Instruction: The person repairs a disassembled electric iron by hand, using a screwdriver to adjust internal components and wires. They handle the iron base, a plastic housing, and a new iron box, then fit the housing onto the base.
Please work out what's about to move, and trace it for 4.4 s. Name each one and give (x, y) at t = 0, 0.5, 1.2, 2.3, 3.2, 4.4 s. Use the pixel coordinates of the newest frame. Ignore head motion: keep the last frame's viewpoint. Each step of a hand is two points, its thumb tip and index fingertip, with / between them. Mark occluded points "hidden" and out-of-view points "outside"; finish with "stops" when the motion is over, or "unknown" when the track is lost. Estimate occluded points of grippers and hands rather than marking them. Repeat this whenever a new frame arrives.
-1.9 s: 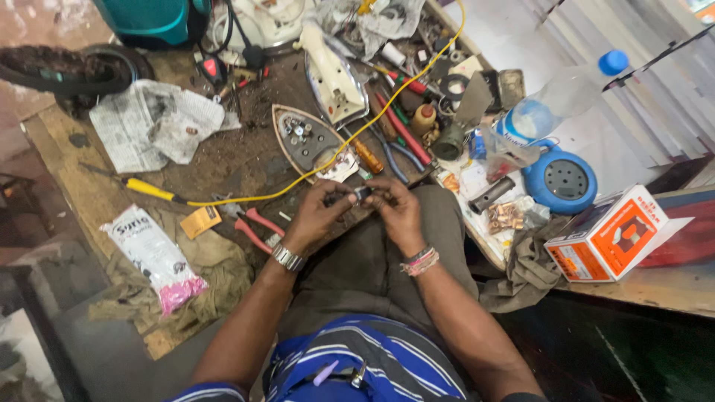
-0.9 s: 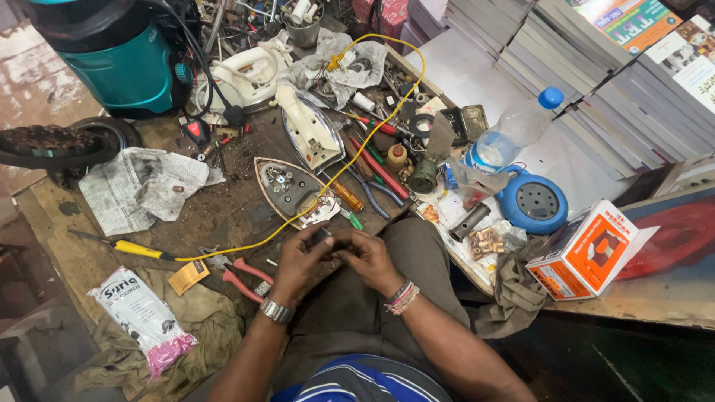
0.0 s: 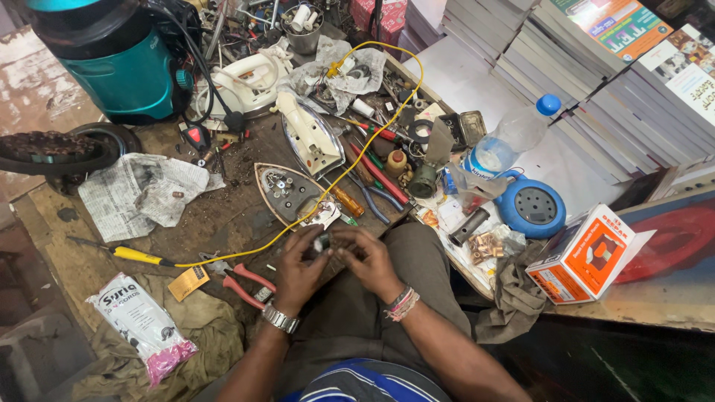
left hand: (329, 253)/(320, 228) (332, 259)/(323, 235) (333, 260)/(327, 250) (333, 258)/(327, 248) (331, 264)/(327, 249) (315, 252)/(311, 246)

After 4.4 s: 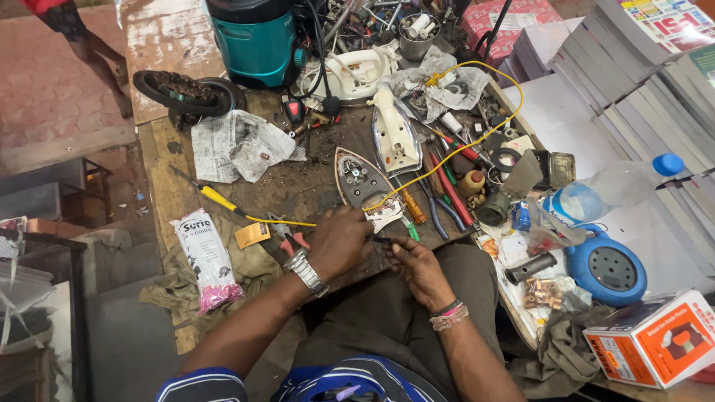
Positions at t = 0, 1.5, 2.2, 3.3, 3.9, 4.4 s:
left hand: (369, 244)/(366, 238) (362, 271)/(357, 257) (368, 250)/(359, 242) (378, 266)/(377, 255) (366, 225)/(366, 220) (385, 224)/(386, 217)
right hand: (395, 247)/(389, 240) (404, 260)/(397, 249) (415, 258)/(412, 235) (383, 272)/(386, 248) (395, 244)/(401, 241) (403, 241)/(406, 242)

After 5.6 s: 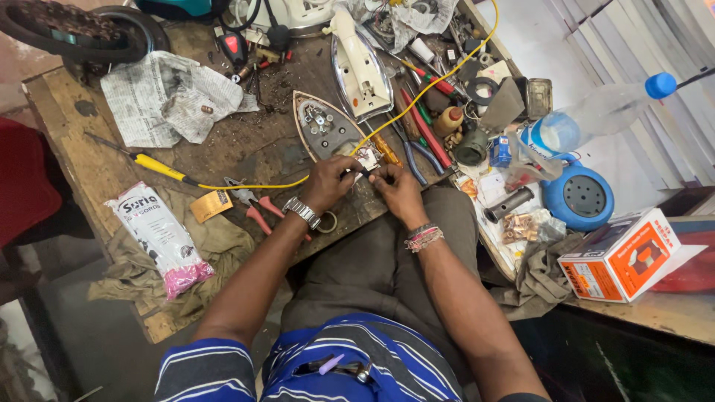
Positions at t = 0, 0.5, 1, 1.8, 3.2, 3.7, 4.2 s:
left hand: (353, 175)/(358, 167) (357, 180)/(360, 170) (356, 170)/(357, 166) (362, 175)/(358, 162) (351, 181)/(355, 148) (367, 173)/(365, 165) (362, 173)/(362, 166)
right hand: (371, 178)/(376, 179) (372, 177)/(378, 178) (380, 178)/(382, 177) (365, 168)/(363, 171) (366, 176)/(369, 181) (373, 177)/(372, 173) (371, 178)/(377, 169)

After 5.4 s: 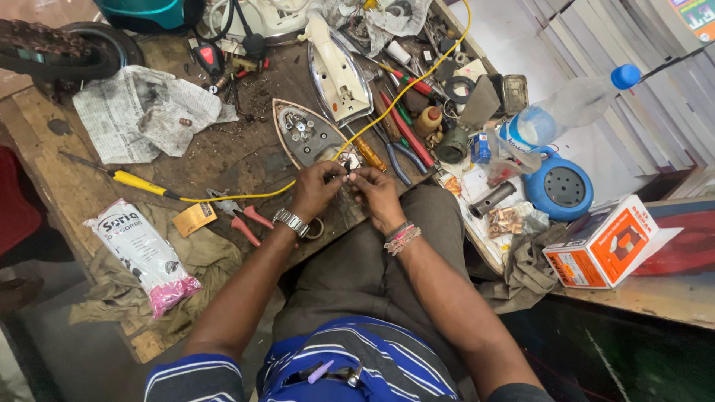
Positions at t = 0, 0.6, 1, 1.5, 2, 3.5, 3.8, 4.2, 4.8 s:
left hand: (345, 179)/(343, 171) (340, 178)/(341, 169) (343, 181)/(345, 170) (345, 174)/(342, 169) (344, 179)/(343, 173) (345, 177)/(344, 170) (346, 178)/(344, 170) (330, 174)/(331, 157) (324, 199)/(326, 185)
right hand: (351, 174)/(349, 173) (351, 175)/(349, 183) (355, 176)/(354, 177) (358, 179)/(362, 180) (352, 174)/(350, 173) (354, 176)/(358, 177) (354, 175)/(351, 177) (352, 176)/(357, 178) (345, 180)/(349, 179)

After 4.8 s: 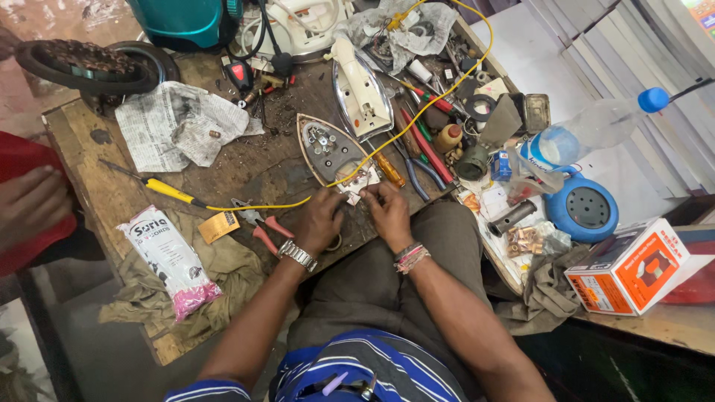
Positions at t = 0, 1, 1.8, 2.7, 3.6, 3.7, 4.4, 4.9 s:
green-handled screwdriver: hidden (392, 193) (392, 193) (392, 193) (392, 193) (392, 193) (416, 192) (396, 160)
yellow soldering iron cord: (377, 151) (377, 151) (362, 111) (319, 64) stops
left hand: (342, 211)/(345, 198) (335, 195)/(332, 184) (302, 156)/(297, 152) (314, 157)/(307, 147) (324, 139)/(309, 119) (319, 150)/(306, 132) (306, 190)/(295, 173) (339, 175)/(333, 157)
right hand: (363, 194)/(367, 193) (383, 196)/(386, 187) (378, 198)/(381, 189) (410, 182)/(411, 171) (408, 184)/(409, 175) (403, 193)/(407, 183) (411, 209)/(427, 206) (388, 187)/(398, 176)

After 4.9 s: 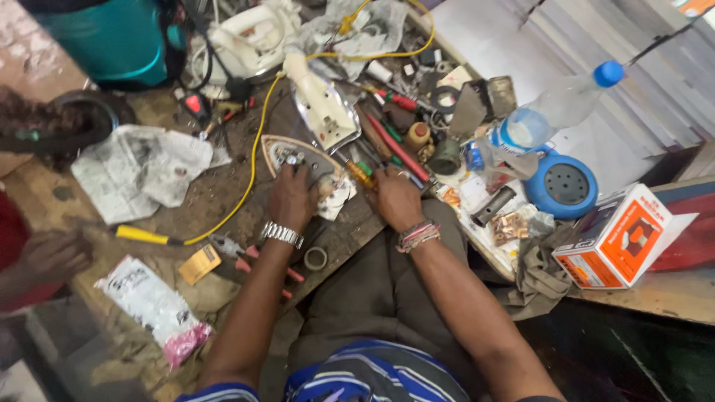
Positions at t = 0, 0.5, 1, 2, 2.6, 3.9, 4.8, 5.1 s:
black electrical tape roll: (315, 259) (315, 259) (315, 259) hidden (298, 274) hidden hidden hidden
metal iron base plate: (309, 176) (308, 179) (321, 190) stops
cream and chrome iron housing: (323, 105) (323, 105) (323, 105) (323, 105) (323, 105) (323, 105) (339, 106) (299, 172)
left hand: (317, 188)/(308, 171) (311, 194)/(306, 175) (325, 202)/(319, 181) (321, 287)/(320, 264) (295, 283)/(291, 248) (302, 267)/(292, 253) (325, 73)/(331, 75) (261, 152)/(273, 144)
right hand: (368, 192)/(377, 179) (363, 188)/(351, 172) (371, 183)/(366, 167) (333, 264)/(317, 245) (349, 276)/(341, 262) (399, 197)/(398, 186) stops

